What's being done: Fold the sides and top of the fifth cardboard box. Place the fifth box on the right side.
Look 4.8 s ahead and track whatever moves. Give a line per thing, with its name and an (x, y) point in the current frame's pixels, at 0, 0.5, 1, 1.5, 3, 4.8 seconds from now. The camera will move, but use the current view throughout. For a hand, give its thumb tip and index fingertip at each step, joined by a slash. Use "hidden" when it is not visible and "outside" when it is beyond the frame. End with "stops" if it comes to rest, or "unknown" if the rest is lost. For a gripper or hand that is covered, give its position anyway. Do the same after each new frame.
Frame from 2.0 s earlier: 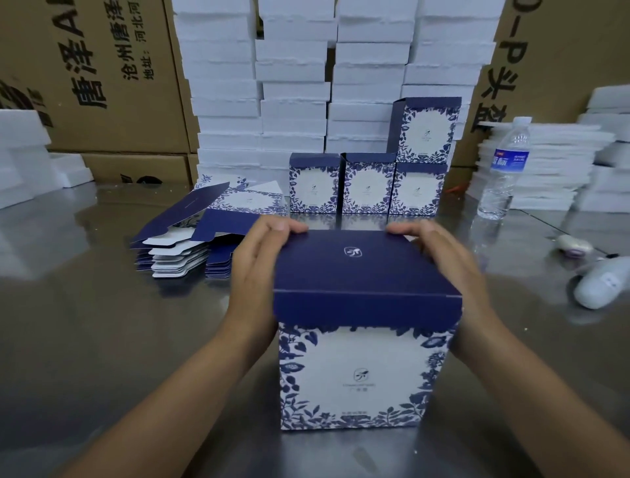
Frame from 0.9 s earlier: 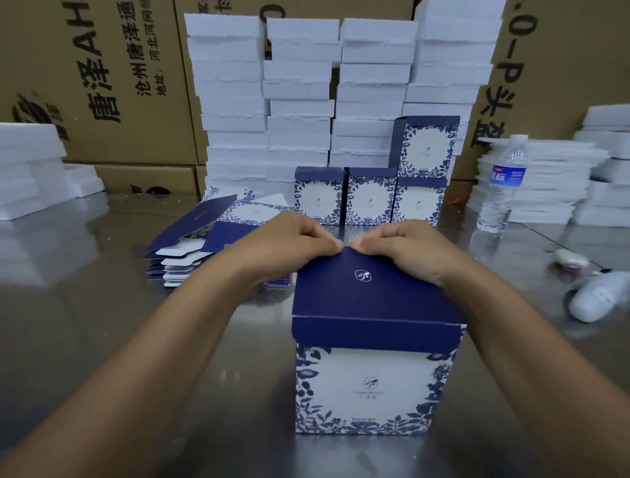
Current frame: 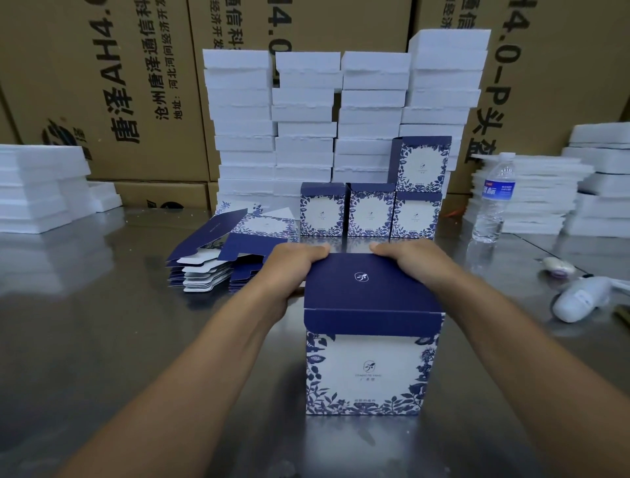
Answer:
assembled blue and white floral box: (370, 333) (371, 333) (373, 337) (365, 323) (348, 288) hidden
left hand: (332, 248)/(334, 259) (318, 241)/(308, 261) (344, 264)/(335, 252) (368, 303)/(359, 296) (310, 254)/(329, 244) unknown
right hand: (368, 245)/(374, 265) (386, 243)/(384, 262) (391, 245)/(389, 266) (405, 225)/(397, 233) (387, 251)/(388, 251) unknown

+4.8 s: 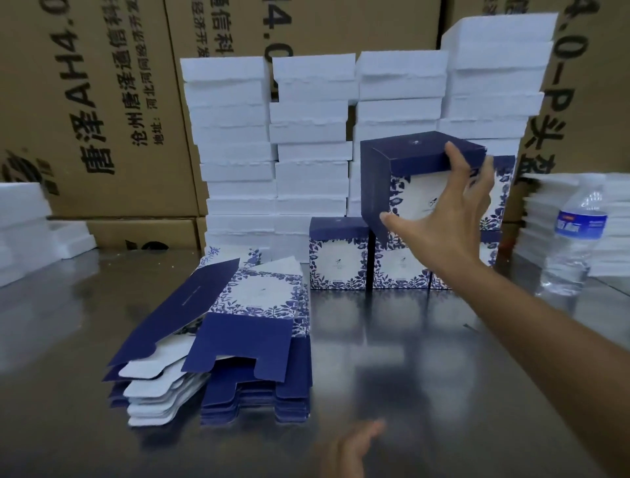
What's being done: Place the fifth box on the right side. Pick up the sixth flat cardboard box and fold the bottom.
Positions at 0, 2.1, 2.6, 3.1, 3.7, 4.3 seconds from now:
blue and white floral box blank: (224, 310) hidden (434, 376) (417, 363) (387, 401) (395, 449)
blue and white floral box blank: hidden hidden (205, 378) (200, 352) (183, 355) (183, 355)

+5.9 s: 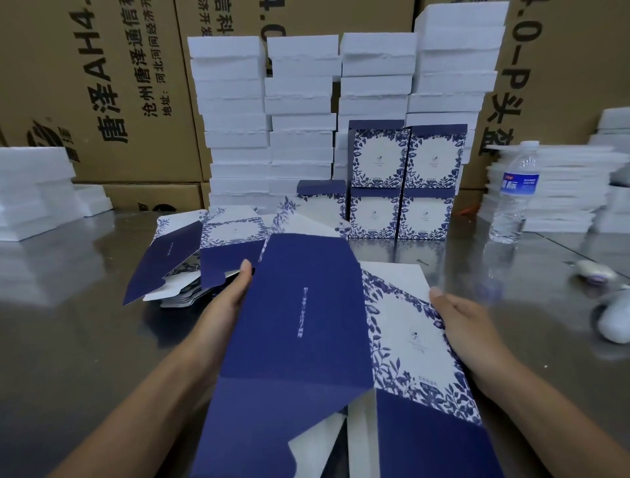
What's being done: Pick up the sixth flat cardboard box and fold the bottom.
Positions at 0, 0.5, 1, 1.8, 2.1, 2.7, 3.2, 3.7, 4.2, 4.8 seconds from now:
blue and white floral box blank: (354, 345) (410, 337) (344, 348) (347, 337) (366, 325) (355, 306) (340, 291) (350, 278) (340, 273) (327, 289)
left hand: (258, 263)/(289, 268) (324, 292)/(338, 298) (269, 275)/(280, 284) (256, 274)/(250, 303) (278, 275)/(301, 292) (265, 269)/(288, 286) (255, 272)/(274, 287) (266, 277)/(293, 294) (262, 274)/(287, 286) (267, 270)/(266, 287)

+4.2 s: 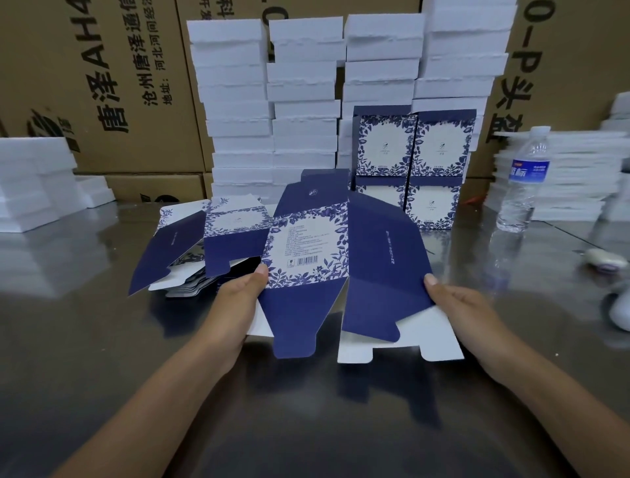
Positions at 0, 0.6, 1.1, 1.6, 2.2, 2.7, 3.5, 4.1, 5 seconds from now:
blue and white floral box blank: (348, 261) (334, 278) (357, 280) (346, 267) (350, 268) (371, 232) (359, 239) (362, 244) (351, 271)
left hand: (268, 262)/(294, 274) (273, 258)/(272, 276) (296, 320)/(319, 279) (321, 299)/(310, 268) (306, 294)/(313, 281) (327, 285)/(336, 299) (352, 299)/(347, 325) (355, 309)/(348, 320) (328, 291)/(305, 240)
right hand: (423, 275)/(404, 309) (394, 310)/(397, 275) (386, 308)/(400, 256) (407, 280)/(419, 329) (384, 293)/(401, 333) (389, 285)/(411, 327) (361, 297)/(375, 340) (354, 297)/(372, 344) (370, 308)/(402, 236)

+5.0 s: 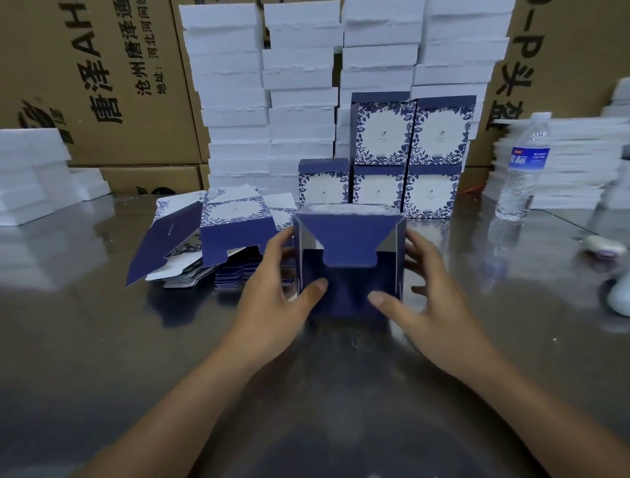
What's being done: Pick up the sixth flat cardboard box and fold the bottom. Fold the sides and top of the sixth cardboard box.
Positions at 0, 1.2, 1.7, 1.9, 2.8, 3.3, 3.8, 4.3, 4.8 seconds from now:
blue and white floral box blank: (349, 258) (361, 268) (354, 265) (355, 264) (343, 257) (363, 266) (375, 268) (379, 286) (372, 288)
left hand: (327, 279)/(303, 227) (345, 258)/(332, 248) (331, 262)/(326, 243) (334, 264)/(327, 244) (301, 239)/(298, 238) (314, 247)/(316, 240) (310, 244)/(323, 224) (341, 277)/(324, 286) (333, 267)/(298, 298)
right hand: (369, 294)/(401, 222) (394, 267)/(416, 295) (383, 287)/(407, 314) (385, 287)/(414, 319) (383, 292)/(415, 327) (378, 285)/(410, 230) (387, 285)/(437, 210) (444, 234)/(434, 267) (422, 247)/(407, 287)

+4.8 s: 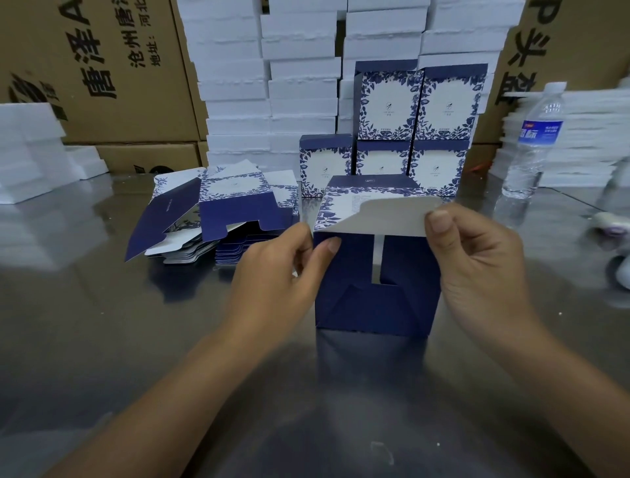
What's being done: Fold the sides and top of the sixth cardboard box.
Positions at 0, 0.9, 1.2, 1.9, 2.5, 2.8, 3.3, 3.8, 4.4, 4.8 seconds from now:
left hand: (336, 237)/(300, 269) (340, 262)/(306, 285) (341, 263)/(307, 289) (344, 275)/(316, 299) (337, 292)/(317, 306) (336, 304)/(315, 312) (341, 256)/(303, 255) (337, 253)/(322, 209) (359, 241)/(364, 230) (368, 232)/(368, 230)
right hand: (432, 210)/(414, 254) (433, 213)/(399, 207) (445, 209)/(426, 242) (449, 206)/(429, 241) (446, 207)/(431, 246) (451, 204)/(421, 223) (434, 213)/(418, 266) (423, 214)/(379, 221) (386, 239)/(386, 229) (376, 238)/(382, 229)

